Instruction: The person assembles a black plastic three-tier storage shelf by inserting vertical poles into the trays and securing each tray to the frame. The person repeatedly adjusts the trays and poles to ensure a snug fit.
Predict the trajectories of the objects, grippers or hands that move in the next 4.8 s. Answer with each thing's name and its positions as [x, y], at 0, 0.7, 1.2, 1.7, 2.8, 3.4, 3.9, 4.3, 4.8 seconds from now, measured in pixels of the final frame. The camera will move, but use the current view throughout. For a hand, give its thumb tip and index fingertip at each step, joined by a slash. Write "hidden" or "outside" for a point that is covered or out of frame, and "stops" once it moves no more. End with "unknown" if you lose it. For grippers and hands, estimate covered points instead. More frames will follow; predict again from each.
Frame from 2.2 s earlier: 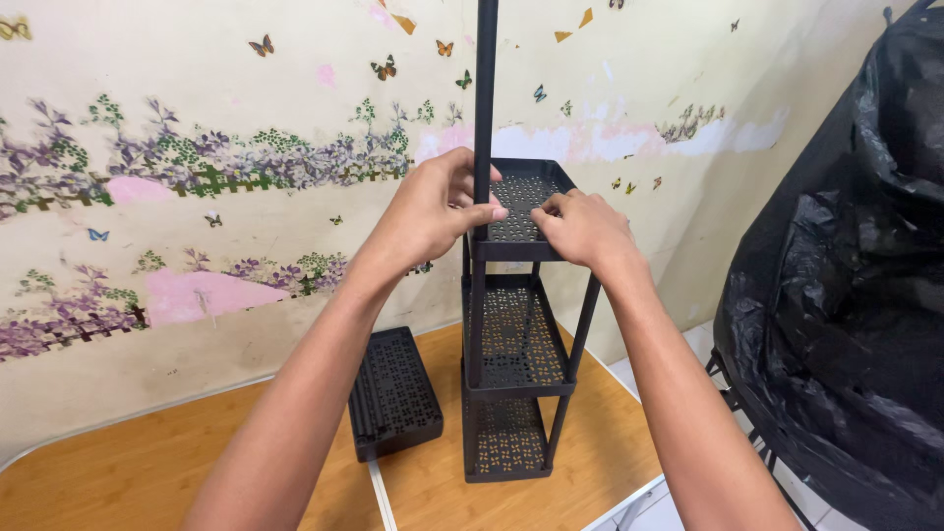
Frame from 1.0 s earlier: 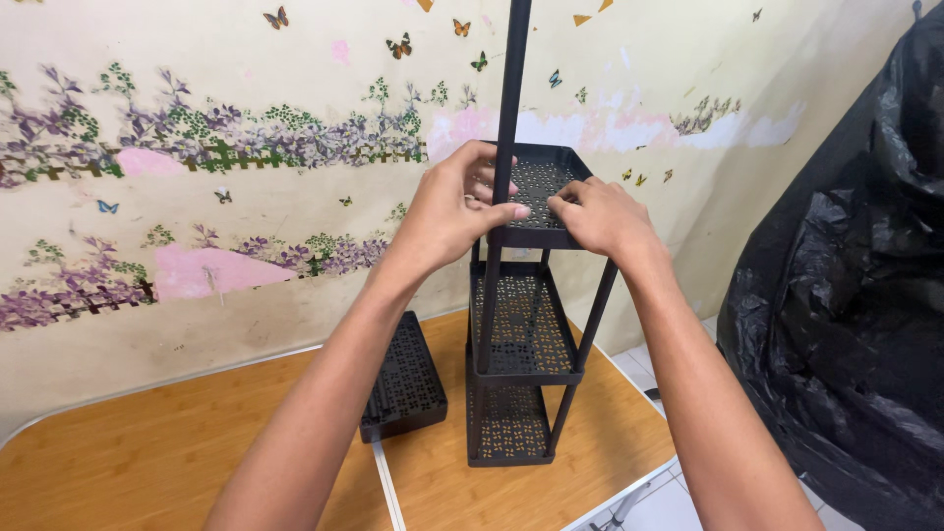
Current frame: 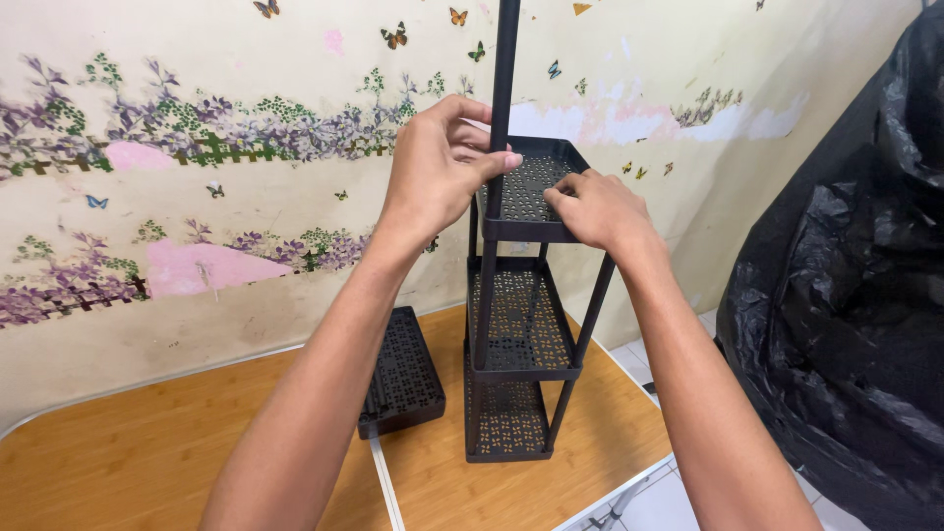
left hand: [511, 160]/[495, 121] [518, 165]/[499, 135] [515, 166]/[517, 149] [496, 163]/[516, 137] [513, 186]/[498, 149] [512, 191]/[496, 156] [513, 186]/[482, 171] [492, 177]/[507, 161] [494, 179]/[503, 165]

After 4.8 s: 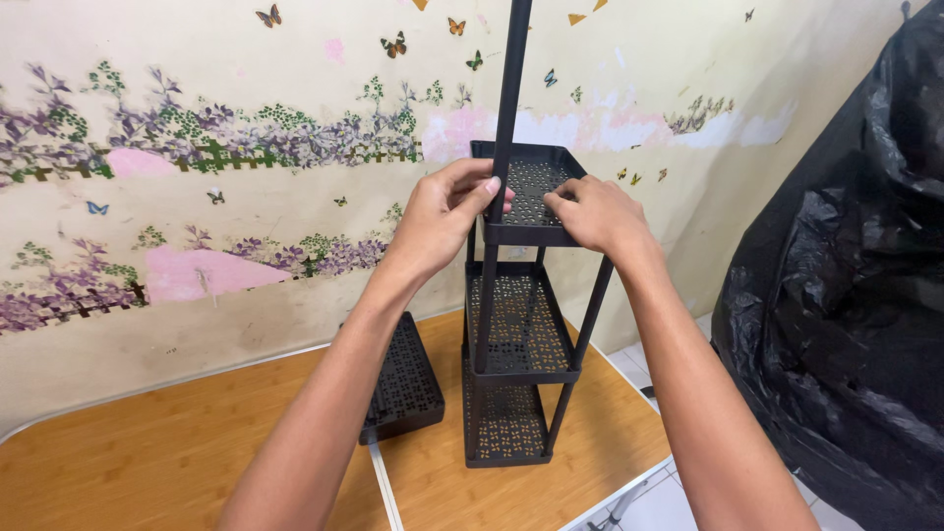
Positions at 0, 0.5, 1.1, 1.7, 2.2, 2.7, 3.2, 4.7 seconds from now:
black plastic pole: [509, 96] [504, 95] [504, 90] [502, 82] [495, 77] [471, 72] [500, 77] [589, 135]
left hand: [494, 184]/[502, 171] [507, 200]/[491, 174] [523, 190]/[494, 168] [515, 179]/[500, 164] [512, 196]/[495, 177] [500, 188]/[487, 176] [501, 191]/[495, 188] [512, 206]/[504, 187]

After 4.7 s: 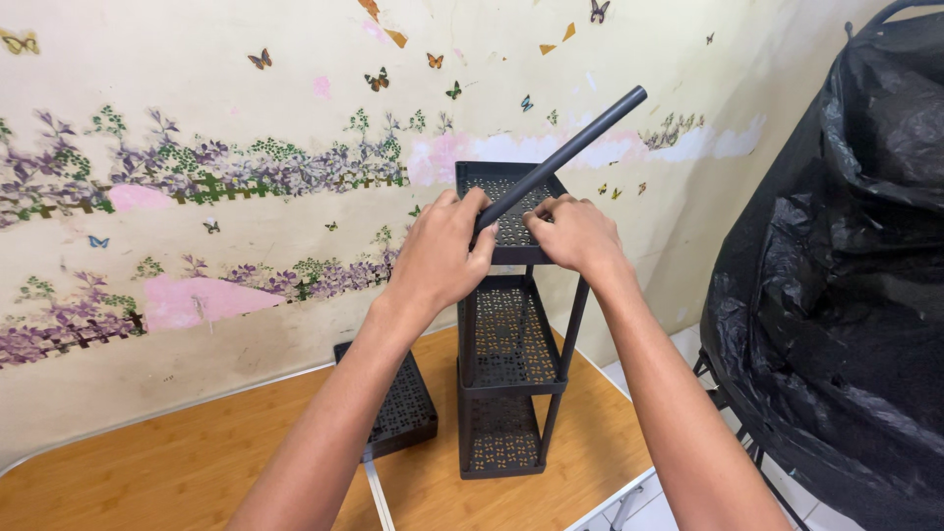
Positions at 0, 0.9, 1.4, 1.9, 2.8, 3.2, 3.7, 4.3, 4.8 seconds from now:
black plastic pole: [558, 159] [420, 112] [478, 172] [507, 239] [524, 291] [500, 309] [443, 387] [422, 462] [409, 417]
left hand: [491, 227]/[483, 210] [462, 204]/[469, 181] [497, 260]/[475, 220] [486, 300]/[471, 276] [509, 337]/[502, 330] [494, 354]/[485, 342] [444, 444]/[444, 433] [429, 490]/[415, 469] [388, 455]/[382, 426]
right hand: [529, 217]/[538, 216] [532, 205]/[539, 212] [570, 214]/[561, 227] [563, 310]/[590, 252] [580, 343]/[577, 310] [513, 383]/[509, 361] [440, 471]/[436, 428] outside/[418, 475] [407, 478]/[413, 422]

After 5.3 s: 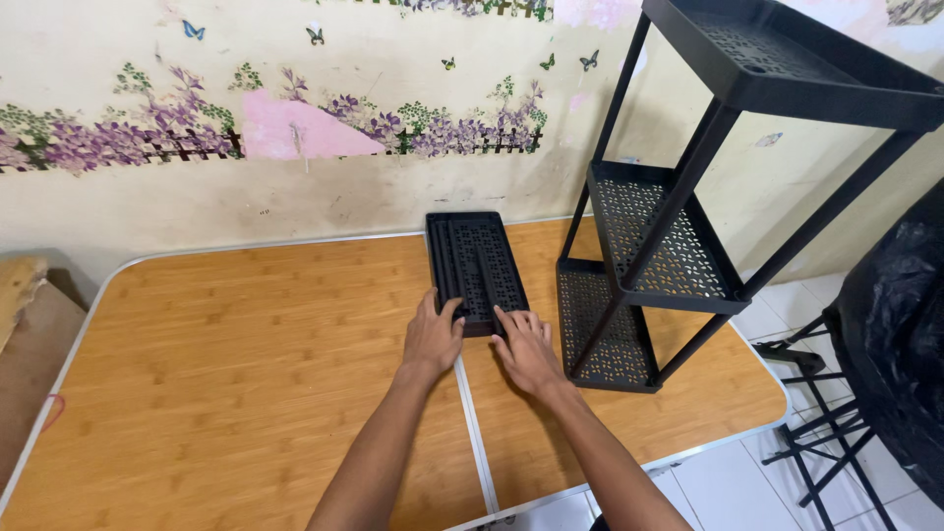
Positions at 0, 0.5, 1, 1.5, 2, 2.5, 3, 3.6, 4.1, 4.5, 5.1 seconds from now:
black plastic pole: [488, 283] [474, 271] [467, 264] [467, 262] [467, 262] [467, 262] [469, 262] [478, 262] [492, 262] stops
left hand: [460, 318]/[457, 298] [466, 311]/[462, 292] [464, 313]/[463, 292] [464, 311]/[459, 290] [465, 309]/[461, 290] [464, 311]/[463, 290] [463, 310]/[460, 291] [465, 312]/[466, 288] [467, 311]/[467, 293] [470, 306]/[465, 287] [652, 229]/[650, 211]
right hand: [492, 337]/[498, 306] [483, 323]/[486, 297] [480, 313]/[478, 300] [480, 312]/[479, 294] [480, 311]/[477, 297] [480, 313]/[475, 297] [477, 312]/[481, 291] [479, 312]/[474, 294] [482, 316]/[476, 299] [507, 337]/[510, 303] [678, 269]/[663, 263]

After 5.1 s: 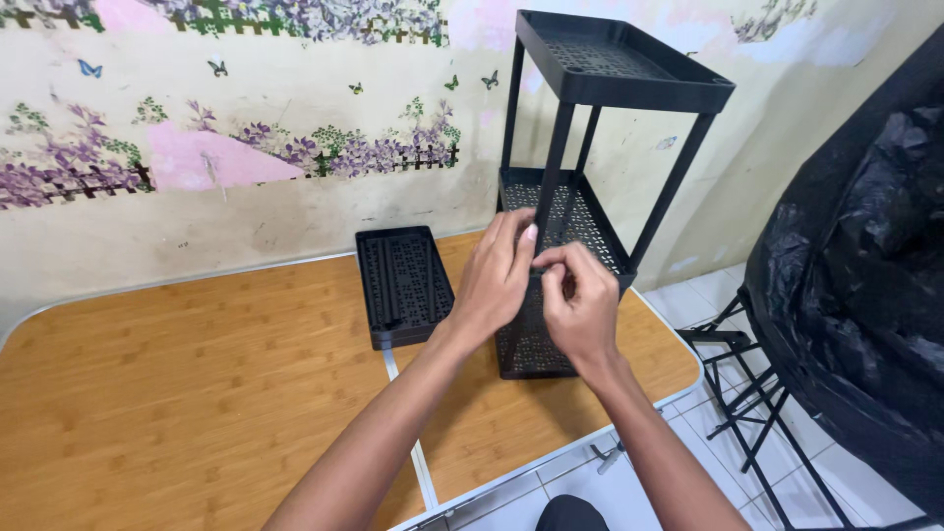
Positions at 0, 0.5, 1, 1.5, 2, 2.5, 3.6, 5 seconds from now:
black three-tier plastic shelf: [565, 226] [557, 236] [547, 255] stops
left hand: [528, 230]/[529, 214] [558, 179]/[555, 165] [517, 153]/[517, 168] [526, 138]/[527, 170] [530, 135]/[538, 169] [523, 137]/[521, 163] [518, 134]/[520, 147] [524, 126]/[529, 151]
right hand: [556, 263]/[543, 260] [588, 146]/[600, 66] [542, 129]/[543, 79] [541, 123]/[561, 85] [539, 122]/[558, 82] [535, 121]/[538, 59] stops

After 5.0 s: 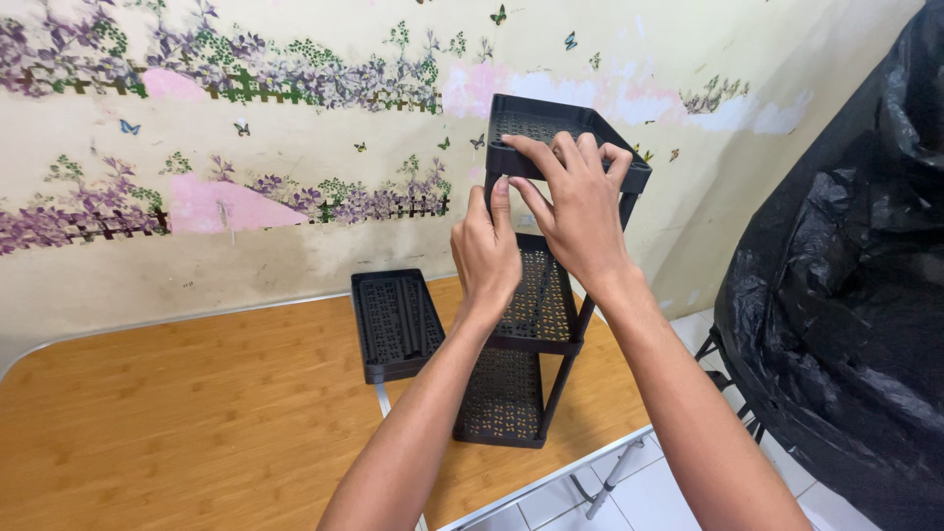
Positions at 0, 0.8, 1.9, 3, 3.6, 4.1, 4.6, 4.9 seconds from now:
left hand: [501, 182]/[507, 200] [496, 185]/[498, 208] [494, 171]/[505, 220] [491, 173]/[495, 227] [491, 170]/[493, 230] [492, 197]/[504, 218] [484, 187]/[494, 235] [487, 187]/[492, 240]

